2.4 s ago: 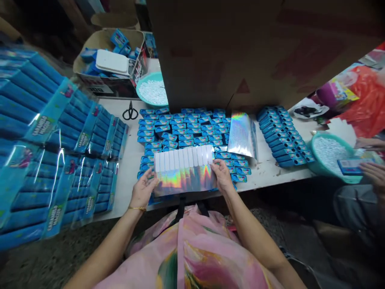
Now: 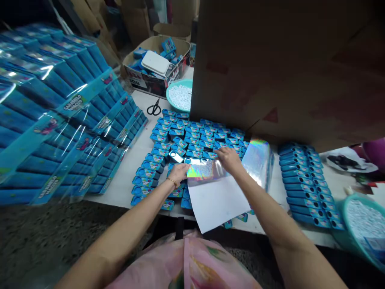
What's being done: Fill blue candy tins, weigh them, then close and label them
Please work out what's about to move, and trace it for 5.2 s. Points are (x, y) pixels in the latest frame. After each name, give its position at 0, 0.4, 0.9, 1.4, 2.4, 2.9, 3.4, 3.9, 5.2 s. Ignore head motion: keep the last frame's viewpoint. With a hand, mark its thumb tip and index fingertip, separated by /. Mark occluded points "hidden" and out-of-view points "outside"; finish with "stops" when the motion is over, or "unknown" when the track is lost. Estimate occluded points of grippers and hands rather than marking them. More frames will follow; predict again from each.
holographic sticker sheet with white backing: (215, 193) (213, 193) (212, 195) (199, 189) (191, 193) (191, 193) (191, 193) (202, 192) (180, 194)
holographic sticker strip: hidden hidden hidden (179, 172) (129, 203) (133, 204) (131, 203) hidden hidden
left hand: (192, 165)/(193, 167) (187, 169)/(188, 169) (184, 170)/(185, 170) (179, 164)/(182, 164) (119, 202)/(123, 203) (125, 200)/(129, 201) (121, 194)/(125, 191) (181, 171)/(180, 170) (128, 192)/(135, 187)
right hand: (214, 159)/(213, 155) (189, 175)/(184, 169) (187, 178)/(181, 171) (182, 177)/(181, 177) (132, 204)/(133, 207) (136, 204)/(137, 207) (140, 212)/(137, 203) (185, 170)/(182, 163) (142, 192)/(145, 196)

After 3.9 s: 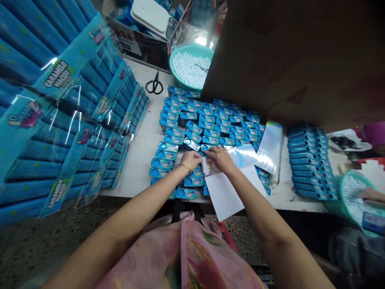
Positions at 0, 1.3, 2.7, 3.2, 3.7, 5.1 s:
holographic sticker sheet with white backing: (232, 181) (223, 188) (224, 184) (237, 180) (236, 182) (228, 185)
holographic sticker strip: hidden (168, 186) hidden hidden hidden (159, 181)
left hand: (204, 159)/(202, 158) (157, 189)/(160, 181) (191, 156)/(192, 151) (208, 159)/(207, 156) (209, 156)/(209, 156) (144, 172)/(143, 164)
right hand: (208, 159)/(204, 151) (176, 188)/(177, 191) (214, 150)/(209, 141) (215, 159)/(212, 153) (227, 163)/(224, 163) (159, 174)/(161, 176)

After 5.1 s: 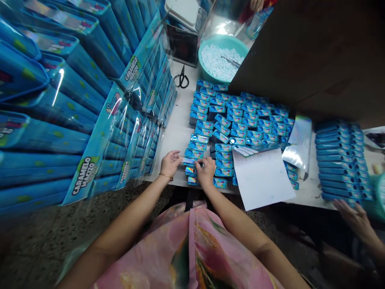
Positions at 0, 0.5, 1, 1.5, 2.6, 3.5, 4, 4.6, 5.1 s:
holographic sticker sheet with white backing: (262, 175) (262, 175) (271, 173) (278, 175) (266, 179) (268, 175) (270, 172) (273, 172) (277, 171)
left hand: (184, 159)/(181, 152) (196, 148)/(199, 144) (245, 156)/(243, 148) (247, 152)/(245, 149) (185, 151)/(181, 145) (233, 150)/(236, 144) (252, 156)/(250, 147) (251, 155)/(250, 148) (253, 153)/(251, 145)
right hand: (197, 161)/(197, 163) (217, 160)/(211, 152) (249, 152)/(247, 143) (269, 156)/(265, 156) (200, 153)/(198, 155) (277, 136)/(272, 129) (260, 149)/(256, 142) (262, 148)/(257, 143) (283, 151)/(280, 154)

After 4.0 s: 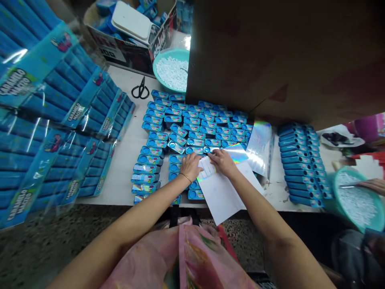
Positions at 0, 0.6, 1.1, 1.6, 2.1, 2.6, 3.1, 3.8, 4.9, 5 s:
holographic sticker strip: hidden hidden hidden (160, 167) (145, 162) (145, 161) stops
left hand: (203, 169)/(202, 159) (203, 168)/(201, 160) (203, 166)/(201, 158) (143, 170)/(145, 164) (131, 160)/(129, 153) (126, 167)/(133, 162) (123, 169)/(131, 163) (210, 166)/(208, 157) (140, 155)/(140, 149) (134, 150)/(132, 144)
right hand: (212, 161)/(207, 154) (212, 160)/(209, 155) (218, 165)/(218, 167) (157, 168)/(160, 170) (143, 161)/(145, 165) (147, 170)/(142, 163) (138, 181)/(139, 164) (216, 161)/(213, 152) (155, 152)/(157, 154) (150, 150)/(152, 152)

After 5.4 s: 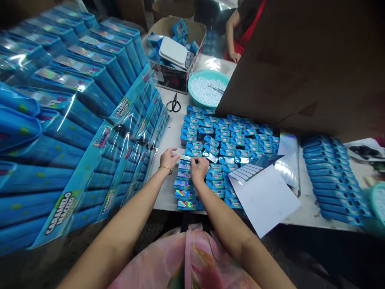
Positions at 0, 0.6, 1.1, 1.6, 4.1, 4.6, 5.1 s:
holographic sticker sheet with white backing: (264, 196) (264, 196) (265, 193) (266, 195) hidden hidden (240, 190)
left hand: (180, 155)/(178, 150) (178, 157)/(179, 154) (247, 168)/(242, 161) (249, 172)/(250, 165) unknown
right hand: (194, 159)/(193, 161) (193, 164)/(189, 158) (263, 160)/(260, 153) (261, 167)/(255, 162) unknown

